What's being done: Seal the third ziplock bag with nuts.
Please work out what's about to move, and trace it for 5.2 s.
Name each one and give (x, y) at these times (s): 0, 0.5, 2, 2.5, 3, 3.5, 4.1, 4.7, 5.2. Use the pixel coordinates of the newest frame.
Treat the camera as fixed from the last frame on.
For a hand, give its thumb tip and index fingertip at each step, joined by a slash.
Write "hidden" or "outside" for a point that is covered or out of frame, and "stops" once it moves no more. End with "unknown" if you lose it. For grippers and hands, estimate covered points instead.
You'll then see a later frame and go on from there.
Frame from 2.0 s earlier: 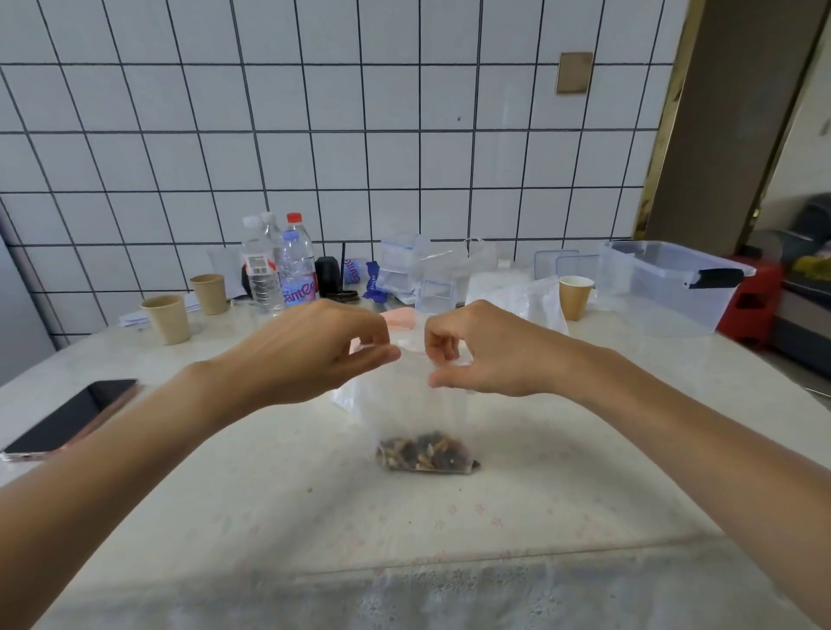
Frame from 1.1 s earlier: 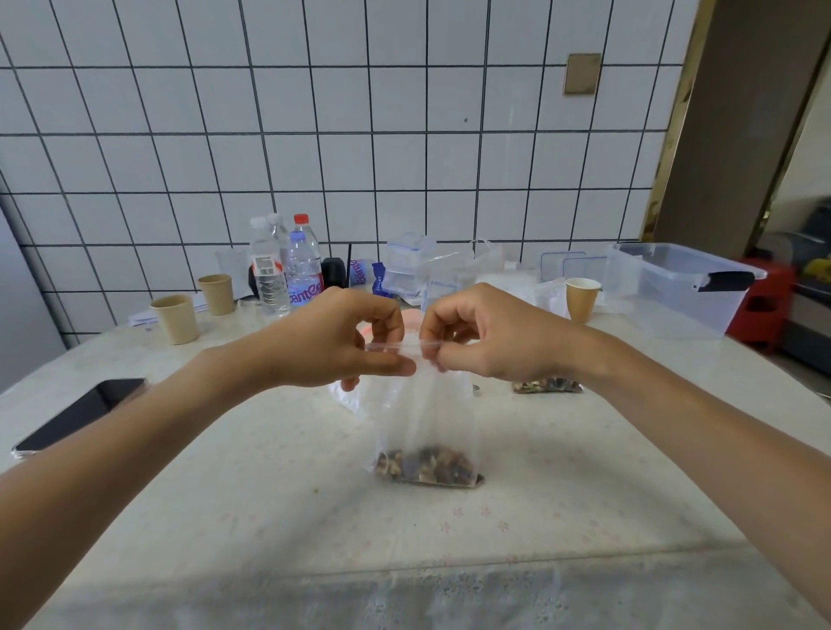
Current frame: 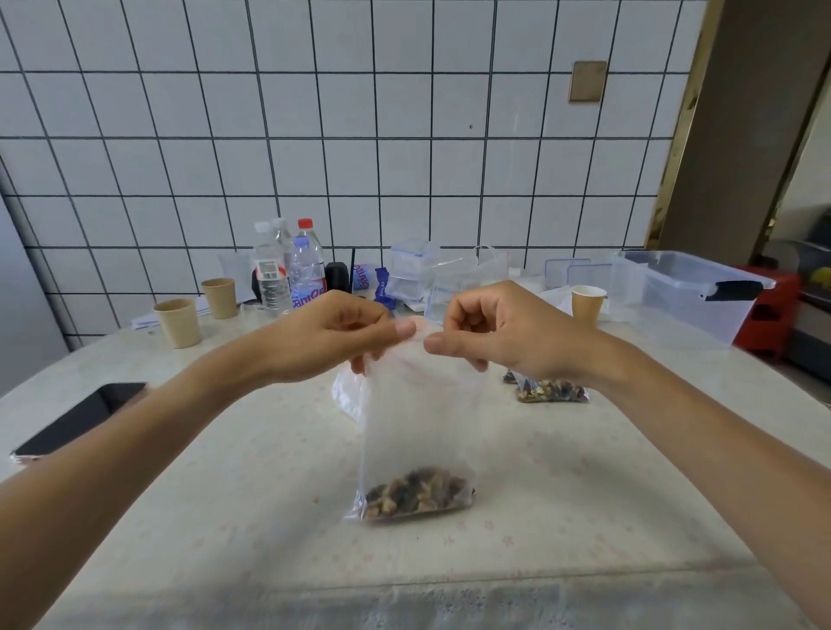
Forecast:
clear ziplock bag of nuts: (417, 429) (416, 432) (436, 397) (417, 403) (418, 400) (420, 393) (414, 395) (425, 392) (426, 374)
left hand: (415, 322)/(376, 361) (411, 341)/(403, 347) (414, 341)/(411, 326) (408, 339)/(405, 337) (424, 314)/(417, 324) (416, 317)/(394, 328) (412, 302)/(384, 319) (398, 314)/(383, 322) (379, 336)/(367, 326)
right hand: (425, 345)/(457, 352) (433, 357)/(450, 359) (441, 329)/(434, 333) (434, 326)/(441, 322) (429, 338)/(427, 341) (449, 325)/(438, 334) (459, 320)/(456, 332) (445, 345)/(468, 341) (458, 330)/(471, 326)

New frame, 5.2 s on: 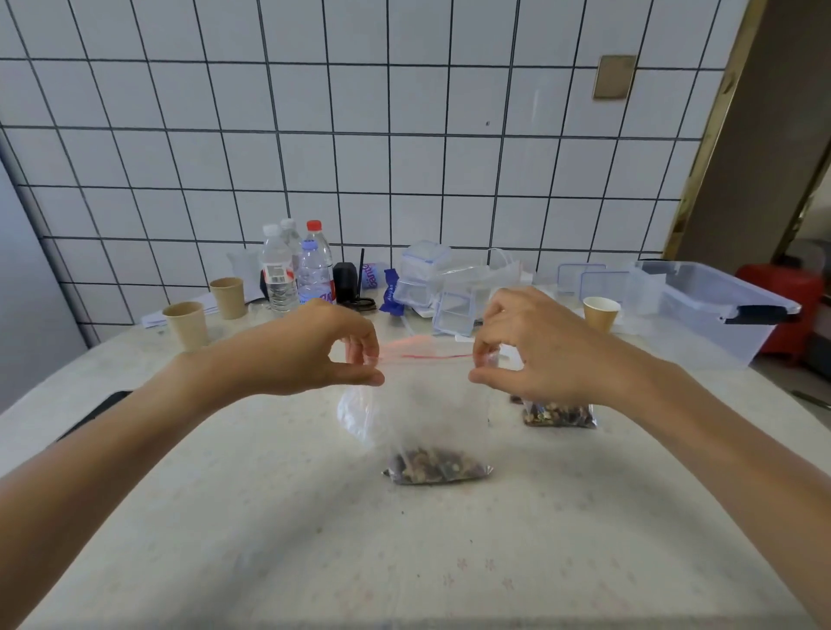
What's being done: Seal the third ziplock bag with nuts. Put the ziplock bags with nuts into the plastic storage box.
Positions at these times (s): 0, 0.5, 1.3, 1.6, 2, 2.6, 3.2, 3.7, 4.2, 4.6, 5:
clear ziplock bag of nuts: (432, 416) (428, 431) (530, 391) (563, 370) (559, 385) stops
left hand: (385, 379)/(374, 364) (386, 407)/(372, 353) (446, 437)/(455, 434) (447, 475)/(449, 467) (442, 474)/(447, 466) outside outside (624, 438)/(649, 448) outside outside outside
right hand: (466, 374)/(480, 368) (480, 367)/(488, 342) (549, 401)/(536, 419) (584, 384)/(571, 407) (609, 389)/(616, 379) outside outside outside unknown

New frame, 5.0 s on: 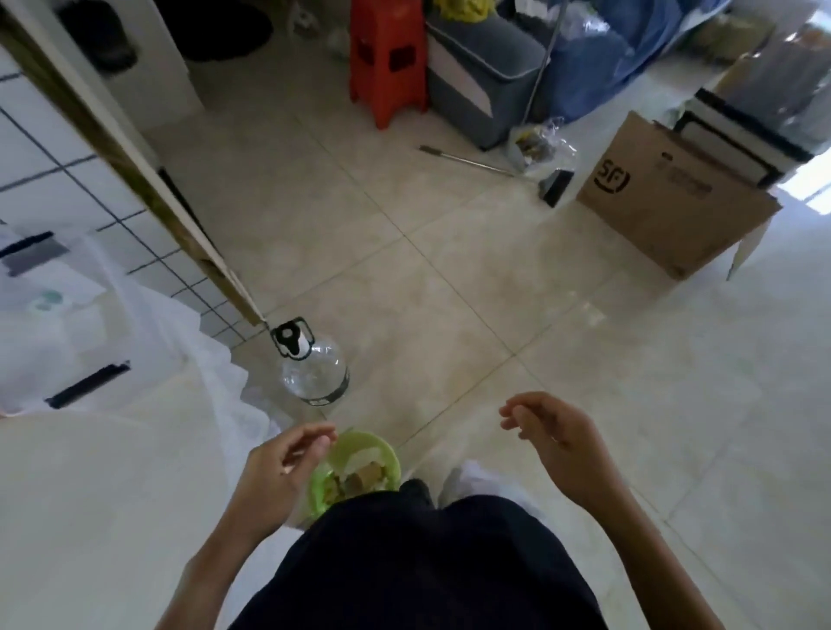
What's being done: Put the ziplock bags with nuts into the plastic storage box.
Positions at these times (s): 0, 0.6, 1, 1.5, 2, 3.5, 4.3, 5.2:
clear plastic storage box with black latches: (65, 325) (65, 325) (65, 325) (67, 322) (188, 266) outside outside outside
left hand: (325, 442)/(336, 432) (233, 364)/(235, 351) (254, 373)/(245, 361) (203, 404)/(195, 395) (275, 366)/(260, 356) outside outside outside
right hand: (518, 412)/(506, 409) (327, 218)/(323, 222) (187, 238)/(188, 244) (126, 299)/(131, 305) (211, 227)/(199, 233) outside outside outside/(12, 525)

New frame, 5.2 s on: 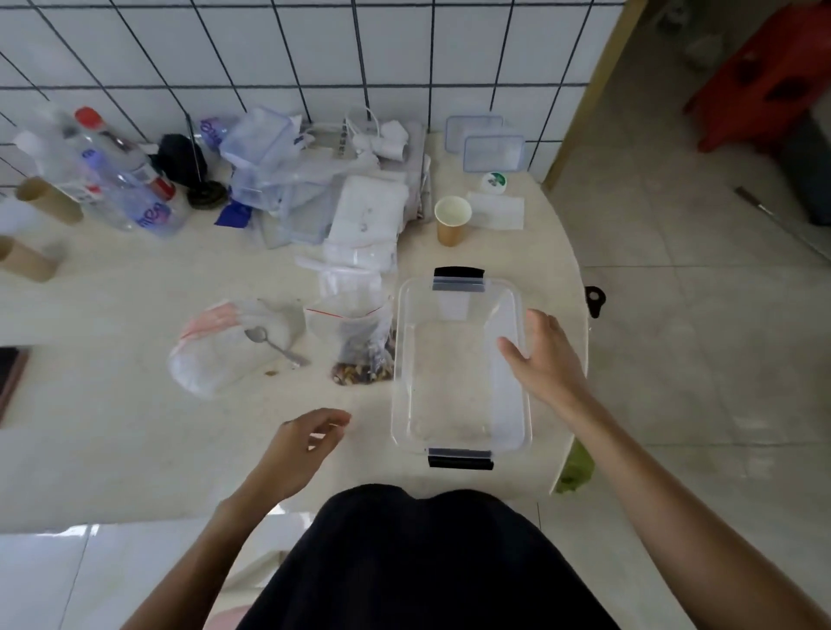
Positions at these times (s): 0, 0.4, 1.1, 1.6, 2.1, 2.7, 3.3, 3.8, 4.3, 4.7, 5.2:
clear ziplock bag of nuts: (353, 340) (353, 340) (348, 352) (319, 406) (313, 412) (305, 411) (303, 416) (303, 417) (306, 411) (306, 417) (313, 406)
left hand: (342, 431)/(352, 422) (308, 358)/(304, 318) (296, 342)/(296, 343) (264, 378)/(252, 373) (275, 376)/(281, 378) (268, 380)/(272, 380) (274, 387)/(279, 388) (278, 387)/(282, 394) (274, 384)/(272, 397) (283, 387)/(289, 389) (272, 376)/(275, 380)
right hand: (503, 342)/(523, 326) (402, 321)/(393, 276) (375, 331)/(379, 331) (338, 392)/(346, 395) (284, 384)/(296, 382) (281, 382)/(285, 383) (280, 384)/(287, 393) (284, 387)/(290, 393) (300, 386)/(300, 389) (290, 389)/(294, 391) (318, 388)/(321, 393)

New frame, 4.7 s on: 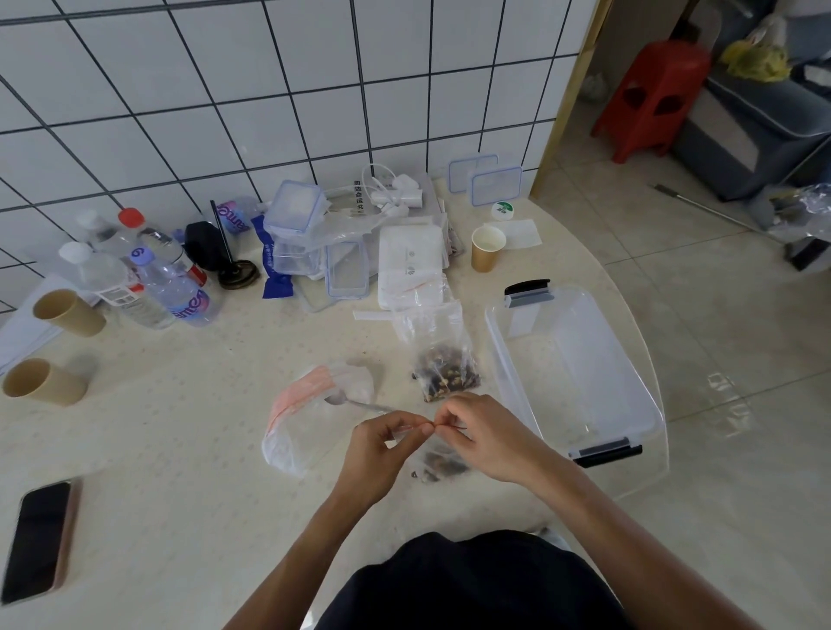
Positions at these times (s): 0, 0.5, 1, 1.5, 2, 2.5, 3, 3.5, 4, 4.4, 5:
clear ziplock bag of nuts: (438, 351) (438, 351) (438, 351) (438, 351) (438, 351) (438, 351) (438, 351) (438, 351) (438, 351) (438, 351) (436, 384)
left hand: (429, 427)/(433, 428) (412, 420)/(412, 425) (447, 423)/(451, 426) (457, 421)/(463, 422) (454, 424)/(457, 428) (455, 429)/(457, 435) (456, 435)/(455, 437) (392, 420)/(392, 455) (374, 359)/(380, 375) (408, 327)/(408, 333) (401, 358)/(418, 374)
right hand: (436, 427)/(438, 428) (462, 419)/(466, 423) (456, 424)/(460, 426) (464, 422)/(463, 424) (463, 424)/(460, 429) (467, 430)/(465, 430) (469, 428)/(465, 433) (493, 414)/(502, 432) (475, 338)/(476, 336) (440, 321)/(458, 288) (471, 360)/(465, 360)

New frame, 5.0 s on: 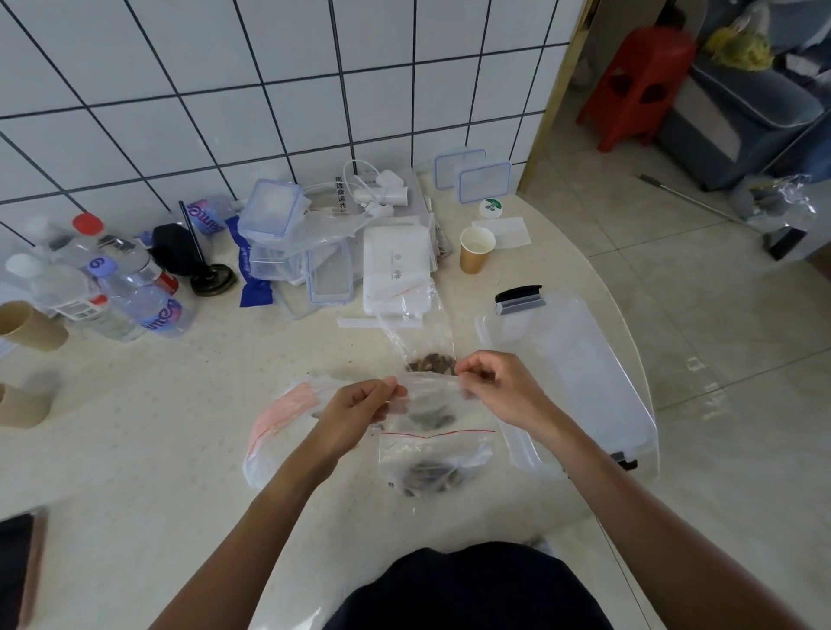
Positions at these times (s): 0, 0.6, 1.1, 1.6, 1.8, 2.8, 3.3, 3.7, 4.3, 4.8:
clear ziplock bag of nuts: (426, 400) (413, 408) (413, 413) (414, 415) (412, 414) (425, 412) (433, 411) (427, 411) stops
left hand: (389, 377)/(407, 392) (387, 387)/(391, 390) (400, 391)/(404, 390) (399, 391)/(404, 400) (397, 392)/(395, 407) (416, 396)/(414, 400) (423, 400)/(417, 405) (392, 402)/(385, 409) (363, 365)/(372, 379) (387, 315)/(383, 326)
right hand: (462, 376)/(456, 375) (420, 394)/(424, 396) (406, 390)/(409, 392) (408, 391)/(410, 398) (414, 394)/(417, 397) (443, 399)/(442, 403) (459, 396)/(461, 401) (463, 398)/(477, 401) (457, 366)/(462, 358) (423, 305)/(455, 301)

